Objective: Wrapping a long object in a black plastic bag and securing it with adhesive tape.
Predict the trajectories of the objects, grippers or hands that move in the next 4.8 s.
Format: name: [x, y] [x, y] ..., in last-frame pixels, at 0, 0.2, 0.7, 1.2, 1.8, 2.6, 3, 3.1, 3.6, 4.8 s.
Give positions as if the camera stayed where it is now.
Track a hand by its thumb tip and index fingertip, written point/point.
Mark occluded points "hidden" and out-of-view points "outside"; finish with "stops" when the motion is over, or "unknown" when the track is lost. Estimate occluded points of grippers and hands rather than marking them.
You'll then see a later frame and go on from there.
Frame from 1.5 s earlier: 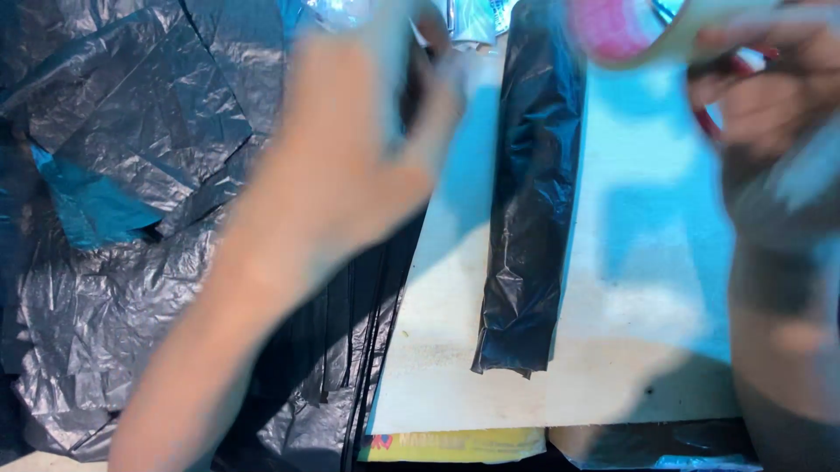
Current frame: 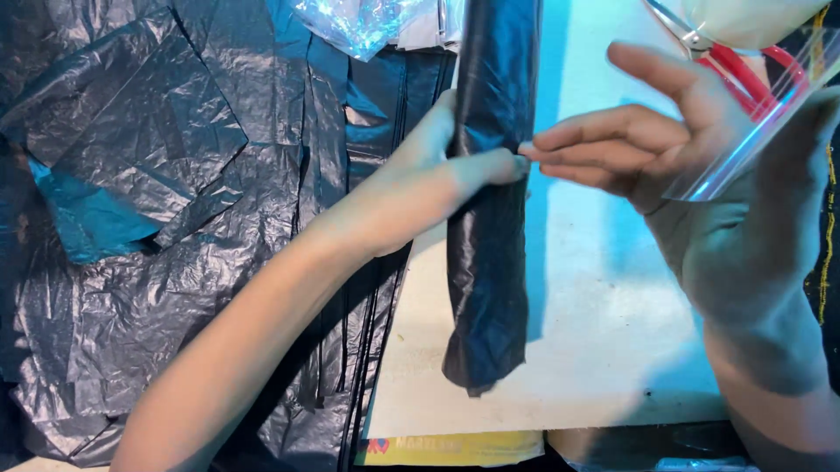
long package wrapped in black plastic: [491, 170] [490, 176] [504, 163] [514, 184] [505, 204] [508, 204] [501, 169] [499, 161] [515, 177] [538, 174]
strip of clear tape: [748, 138] [782, 111] [664, 126] [710, 33] [656, 87] [577, 150] [561, 182] [562, 187] [588, 184] [567, 175]
left hand: [515, 160]/[514, 106] [508, 148]/[496, 139] [532, 172]/[527, 133] [542, 175]/[547, 145] [526, 144]/[557, 166] [546, 161]/[561, 174] [531, 149]/[528, 167] [528, 152]/[525, 169] [524, 193]/[576, 172] [549, 204]/[557, 56]
right hand: [799, 121]/[609, 48] [826, 97]/[651, 24] [761, 124]/[650, 51] [699, 36]/[706, 29] [662, 116]/[647, 52] [646, 143]/[637, 184] [595, 165]/[664, 149] [603, 178]/[642, 143] [606, 188]/[608, 174] [564, 168]/[588, 166]

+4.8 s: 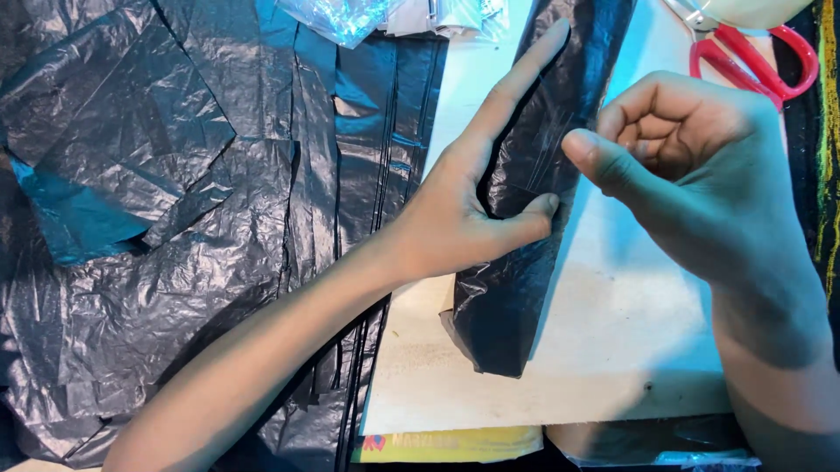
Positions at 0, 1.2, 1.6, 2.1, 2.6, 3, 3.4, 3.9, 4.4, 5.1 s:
long package wrapped in black plastic: [535, 164] [541, 165] [541, 167] [545, 179] [545, 153] [537, 151] [518, 157] [533, 181] [512, 182] [410, 122]
strip of clear tape: [567, 164] [554, 165] [558, 167] [578, 175] [587, 160] [567, 178] [546, 191] [565, 209] [540, 216] [437, 109]
left hand: [548, 195]/[556, 36] [554, 208]/[558, 39] [555, 208]/[558, 38] [521, 210]/[560, 42] [547, 168]/[503, 14] [538, 182]/[526, 62] [547, 173]/[548, 136] [538, 165]/[544, 154] [512, 135]/[562, 146] [362, 53]/[426, 55]
right hand: [564, 156]/[589, 154] [557, 147]/[584, 155] [550, 154]/[579, 156] [544, 154]/[583, 155] [577, 152]/[622, 81] [569, 177]/[590, 174] [554, 203]/[565, 183] [567, 229]/[548, 190] [565, 190]/[560, 166] [551, 186]/[538, 198]

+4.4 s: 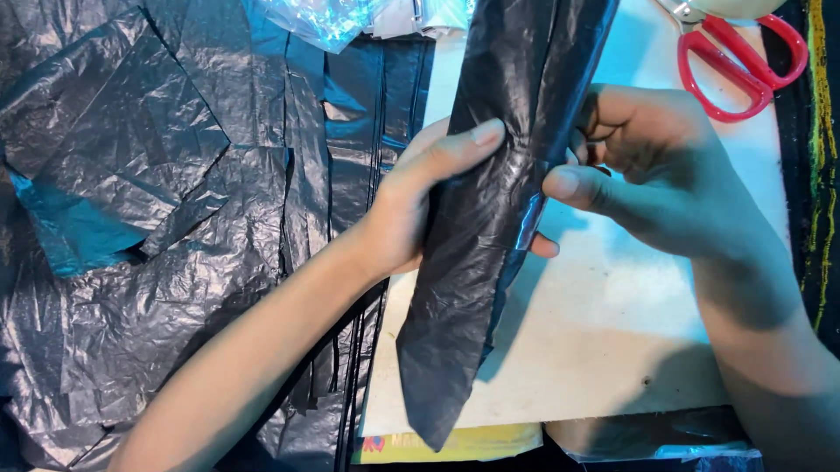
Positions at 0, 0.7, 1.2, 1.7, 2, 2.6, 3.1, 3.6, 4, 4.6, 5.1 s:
long package wrapped in black plastic: [499, 184] [395, 128] [297, 99] [267, 98] [269, 101] [306, 65] [341, 61] [426, 47] [419, 54] [499, 211] [506, 236]
strip of clear tape: [528, 216] [421, 114] [310, 86] [223, 59] [209, 50] [299, 40] hidden hidden hidden hidden hidden
left hand: [495, 137]/[547, 147] [342, 62]/[407, 61] [197, 66]/[264, 58] [136, 71]/[260, 35] [119, 62]/[256, 43] [164, 48]/[157, 9] [204, 25]/[200, 1] [324, 15]/[295, 2] [362, 28]/[277, 17] [476, 87]/[444, 144] [487, 112]/[458, 54]
right hand: [551, 191]/[546, 167] [538, 186]/[527, 198] [541, 220]/[530, 177] [498, 219]/[506, 199] [555, 174]/[548, 180] [587, 122]/[629, 97] [552, 123]/[613, 37] [704, 23]/outside [761, 14]/[752, 11] [505, 211]/[494, 189] [512, 158]/[523, 184]

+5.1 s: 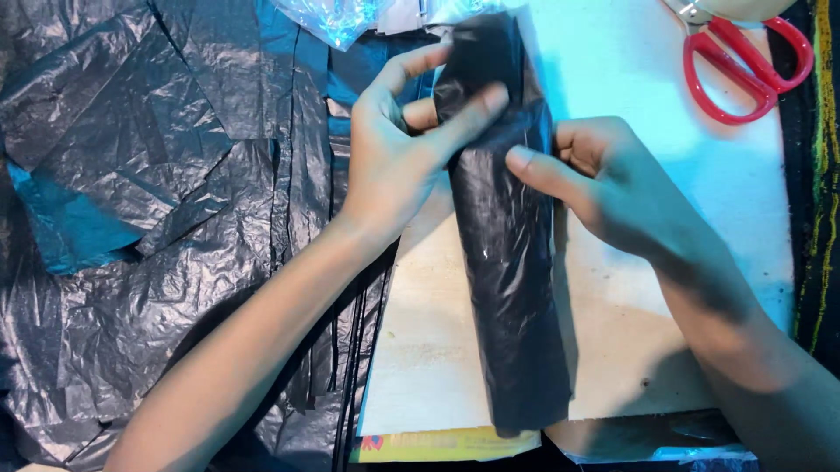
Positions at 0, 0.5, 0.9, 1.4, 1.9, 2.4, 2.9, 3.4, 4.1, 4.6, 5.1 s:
long package wrapped in black plastic: [509, 236] [508, 256] [515, 279] [517, 278] [520, 274] [516, 270] [520, 246] [521, 253] [518, 260] [525, 265] [524, 266]
left hand: [493, 111]/[464, 54] [483, 101]/[460, 59] [460, 101]/[480, 95] [444, 100]/[462, 128] [466, 87]/[464, 108] [477, 89]/[465, 42] [479, 113]/[447, 57] [500, 134]/[471, 70] [483, 138]/[520, 88] [497, 131]/[506, 91] [495, 123]/[470, 73]
right hand: [516, 159]/[527, 185] [508, 176]/[500, 175] [524, 163]/[529, 176] [535, 129]/[534, 93] [514, 125]/[504, 99] [506, 162]/[524, 66] [522, 143]/[534, 125] [547, 102]/[550, 100] [547, 102]/[558, 79] [541, 112]/[552, 102] [520, 124]/[546, 108]

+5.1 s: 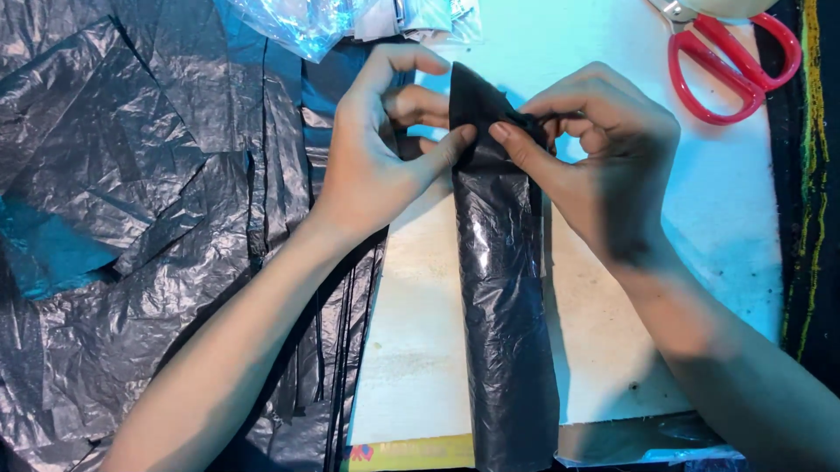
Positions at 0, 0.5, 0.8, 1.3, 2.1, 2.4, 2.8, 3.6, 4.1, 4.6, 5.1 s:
long package wrapped in black plastic: [503, 275] [502, 283] [502, 285] [502, 293] [501, 280] [500, 286] [501, 289] [499, 280] [495, 270] [493, 228] [439, 220]
strip of clear tape: hidden hidden hidden hidden hidden hidden hidden hidden hidden [509, 254] [465, 220]
left hand: [468, 129]/[439, 78] [470, 128]/[457, 93] [465, 124]/[434, 100] [489, 143]/[462, 107] [470, 143]/[460, 109] [452, 153]/[477, 132] [460, 165]/[487, 173] [455, 154]/[486, 111] [482, 151]/[490, 92] [506, 199]/[530, 153] [479, 165]/[505, 153]
right hand: [496, 128]/[522, 112] [484, 167]/[473, 146] [519, 175]/[496, 174] [497, 188]/[491, 141] [535, 127]/[531, 87] [567, 110]/[525, 99] [548, 143]/[514, 130] [572, 110]/[543, 87] [567, 83]/[544, 85] [616, 41]/[622, 58] [624, 60]/[645, 101]

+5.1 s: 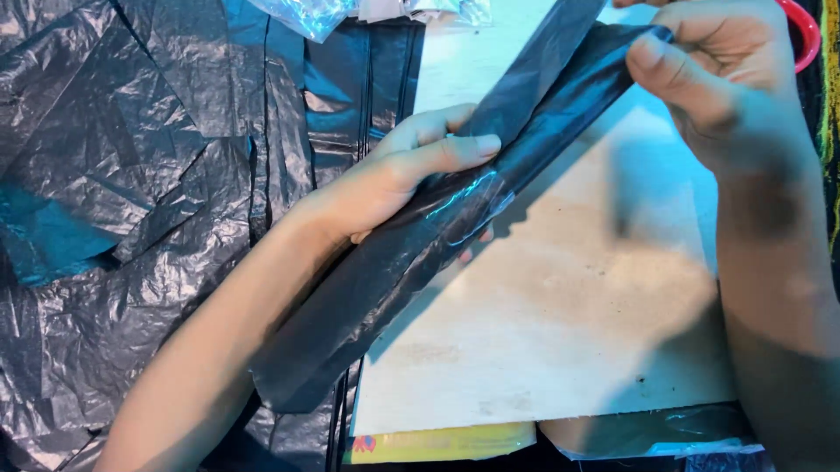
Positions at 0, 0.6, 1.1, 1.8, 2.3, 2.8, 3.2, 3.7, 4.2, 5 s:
long package wrapped in black plastic: [446, 210] [479, 207] [492, 218] [484, 241] [467, 242] [468, 250] [470, 259] [482, 282] [481, 276] [471, 269]
strip of clear tape: [472, 210] [516, 218] hidden hidden hidden hidden hidden hidden hidden hidden
left hand: [490, 151]/[517, 140] [520, 182]/[509, 109] [538, 202]/[524, 132] [495, 123]/[482, 146] [471, 94]/[489, 103] [469, 91]/[449, 70] [494, 131]/[493, 87] [524, 186]/[502, 122] [510, 155]/[498, 113] [488, 147]/[516, 110]
right hand: [639, 44]/[660, 88] [567, 66]/[575, 129] [532, 129]/[543, 74] [552, 98]/[573, 26] [517, 131]/[518, 89] [514, 113]/[520, 100] [539, 82]/[556, 18] [533, 89]/[553, 86] [535, 139]/[526, 89] [584, 42]/[569, 33]

